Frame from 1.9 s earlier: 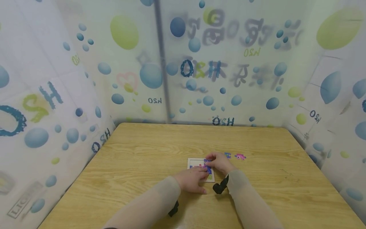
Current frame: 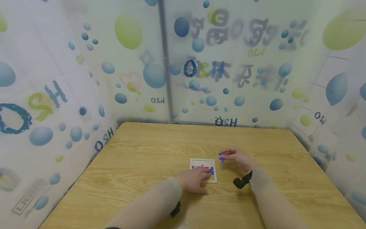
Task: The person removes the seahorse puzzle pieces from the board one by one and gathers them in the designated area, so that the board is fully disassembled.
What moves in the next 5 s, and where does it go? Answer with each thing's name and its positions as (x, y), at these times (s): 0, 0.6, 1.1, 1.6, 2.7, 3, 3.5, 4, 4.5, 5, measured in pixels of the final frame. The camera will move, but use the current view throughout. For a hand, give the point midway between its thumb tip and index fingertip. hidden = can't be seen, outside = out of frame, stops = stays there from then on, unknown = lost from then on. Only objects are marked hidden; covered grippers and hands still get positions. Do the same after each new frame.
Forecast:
dark blue and purple corner puzzle piece: (222, 157) (247, 156) (255, 159) stops
right hand: (218, 155) (242, 154) (252, 158) (252, 157) (226, 152) (211, 157) (200, 165) stops

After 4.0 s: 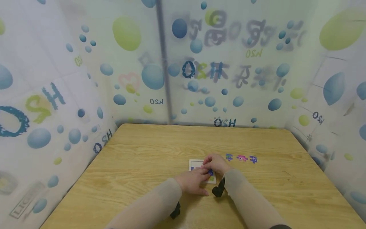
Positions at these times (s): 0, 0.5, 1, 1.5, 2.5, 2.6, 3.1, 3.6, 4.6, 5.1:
left hand: (207, 184) (199, 188) unknown
right hand: (200, 166) (200, 166) (200, 166) (193, 166) (190, 169) stops

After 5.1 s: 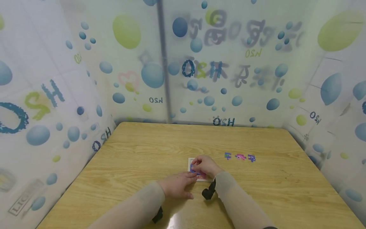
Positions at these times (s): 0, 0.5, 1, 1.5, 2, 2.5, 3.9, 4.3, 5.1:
blue puzzle piece with white patch: (193, 169) (193, 169) (194, 168) (194, 168) (194, 167) (194, 166) (228, 163) (229, 165) (230, 166)
right hand: (189, 167) (189, 167) (189, 167) (189, 167) (189, 166) (190, 164) (223, 161) (225, 164) (221, 162)

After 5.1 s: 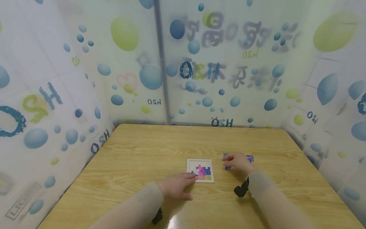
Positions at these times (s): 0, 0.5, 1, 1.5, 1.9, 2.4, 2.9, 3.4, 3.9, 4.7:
right hand: (219, 163) (200, 164) (196, 168) stops

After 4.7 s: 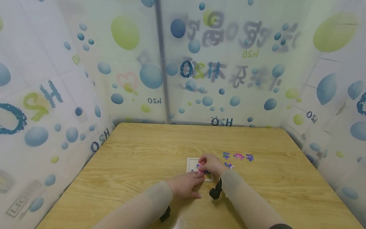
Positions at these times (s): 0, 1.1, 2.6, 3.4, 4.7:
pink center puzzle piece: (200, 167) (200, 166) (201, 166) (205, 164) (250, 163)
right hand: (195, 166) (197, 166) (197, 166) (202, 158) (245, 159)

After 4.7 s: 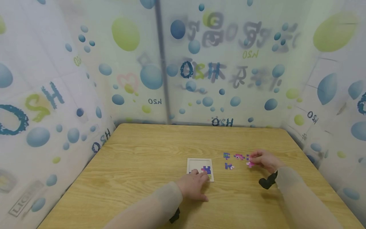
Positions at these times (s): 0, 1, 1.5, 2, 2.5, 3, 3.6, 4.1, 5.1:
pink center puzzle piece: (250, 163) (242, 168) stops
right hand: (246, 159) (238, 165) (237, 163) (215, 158) (201, 166) stops

